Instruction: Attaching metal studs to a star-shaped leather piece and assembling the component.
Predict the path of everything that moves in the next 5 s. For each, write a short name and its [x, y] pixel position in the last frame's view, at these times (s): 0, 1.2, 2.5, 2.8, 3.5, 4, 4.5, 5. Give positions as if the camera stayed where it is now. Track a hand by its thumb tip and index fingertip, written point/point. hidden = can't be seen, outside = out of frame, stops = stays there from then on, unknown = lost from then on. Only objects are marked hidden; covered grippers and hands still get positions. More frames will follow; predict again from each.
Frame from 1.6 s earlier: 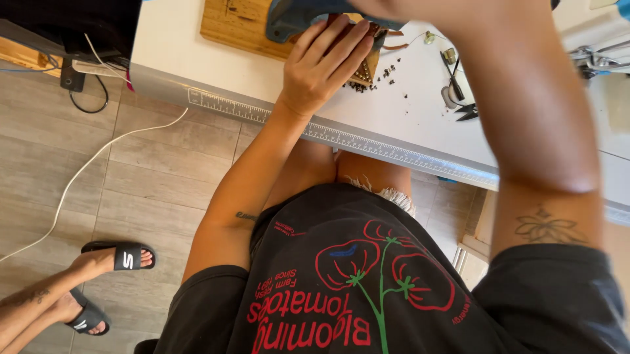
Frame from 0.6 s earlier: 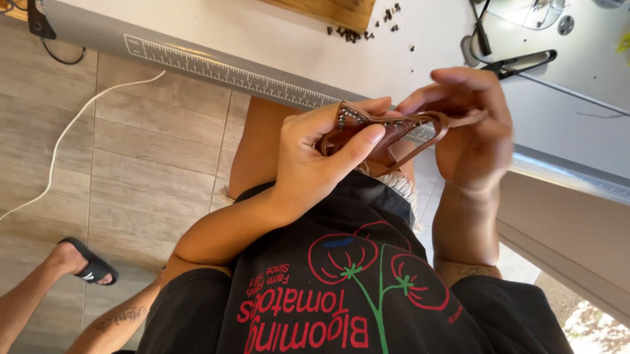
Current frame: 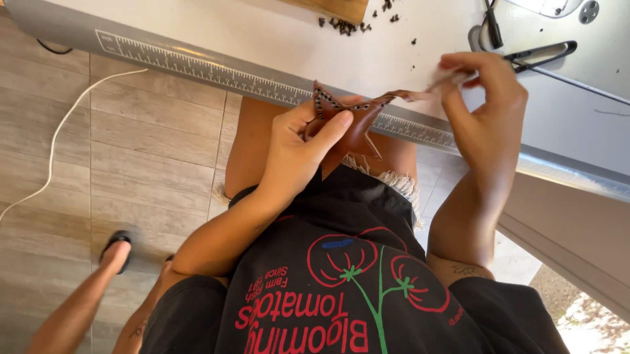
brown studded leather star with strap: [348, 128] [350, 114] [358, 152] [350, 158] [348, 165] [320, 129] [313, 127] [308, 122]
left hand: [349, 117]/[359, 103] [366, 121]/[370, 97] [376, 147]/[384, 131] [370, 162]/[383, 154] [384, 152]/[382, 151] [340, 115]/[340, 117] [333, 107]/[329, 117] [330, 116]/[331, 111]
right hand: [454, 85]/[443, 64] [388, 110]/[393, 107] [385, 140]/[403, 137] [420, 156]/[416, 159] [392, 167]/[405, 160] [415, 31]/[422, 32] outside outside

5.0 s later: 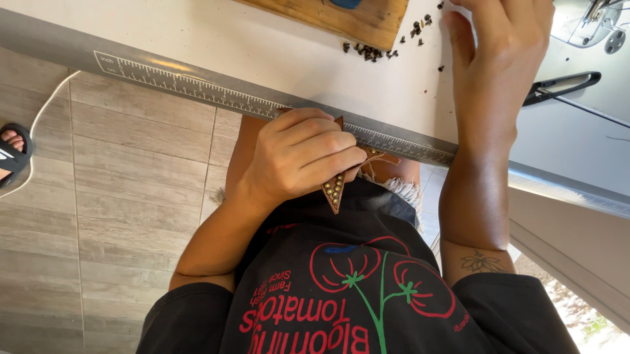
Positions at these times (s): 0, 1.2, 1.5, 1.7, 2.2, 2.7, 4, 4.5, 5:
brown studded leather star with strap: [338, 164] [310, 135] [310, 123] [305, 117] [307, 110] [306, 108] [416, 270] [437, 278] [438, 279]
small metal stud: hidden hidden hidden hidden [368, 54] [374, 58] hidden hidden [487, 279]
left hand: [363, 161]/[362, 152] [335, 146]/[341, 131] [331, 134]/[340, 140] [329, 128]/[337, 133] [324, 120]/[335, 124] [313, 122]/[323, 127] [481, 283]/[468, 267] [506, 297]/[480, 279] [503, 301]/[487, 280]
right hand: [467, 19]/[463, 7] [390, 11]/[404, 19] [383, 43]/[394, 55] [390, 37]/[393, 49] [370, 43]/[379, 48] [374, 45]/[385, 56] [457, 256]/[468, 255] [474, 256]/[486, 264] [491, 278]/[489, 265]

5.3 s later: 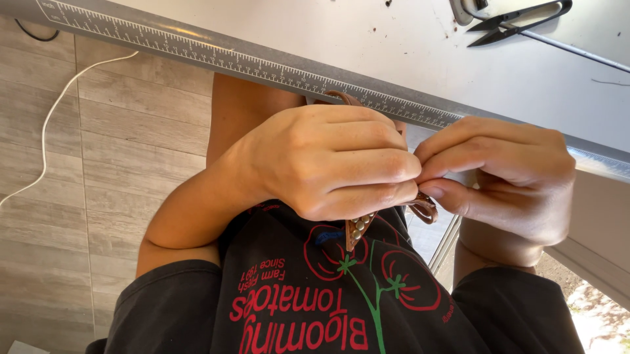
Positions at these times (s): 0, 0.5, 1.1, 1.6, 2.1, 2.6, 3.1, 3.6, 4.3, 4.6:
brown studded leather star with strap: [364, 192] [359, 189] [373, 153] [379, 140] [370, 154] [369, 157] [379, 127] [363, 93] [344, 86] [343, 80]
left hand: [417, 188]/[405, 176] [410, 186]/[405, 171] [411, 142]/[407, 144] [395, 150]/[397, 122] [386, 152]/[397, 139] [385, 163]/[397, 147] [373, 136]/[385, 104] [342, 146]/[354, 136] [330, 103]/[342, 87] [325, 101]/[336, 75]
right hand: [423, 186]/[422, 180] [428, 197]/[428, 183] [404, 165]/[429, 153] [424, 156]/[443, 139] [419, 170]/[437, 144] [416, 176]/[422, 153] [424, 145]/[448, 132] [429, 148]/[414, 107] [402, 22]/[400, 33] [429, 0]/[408, 8]

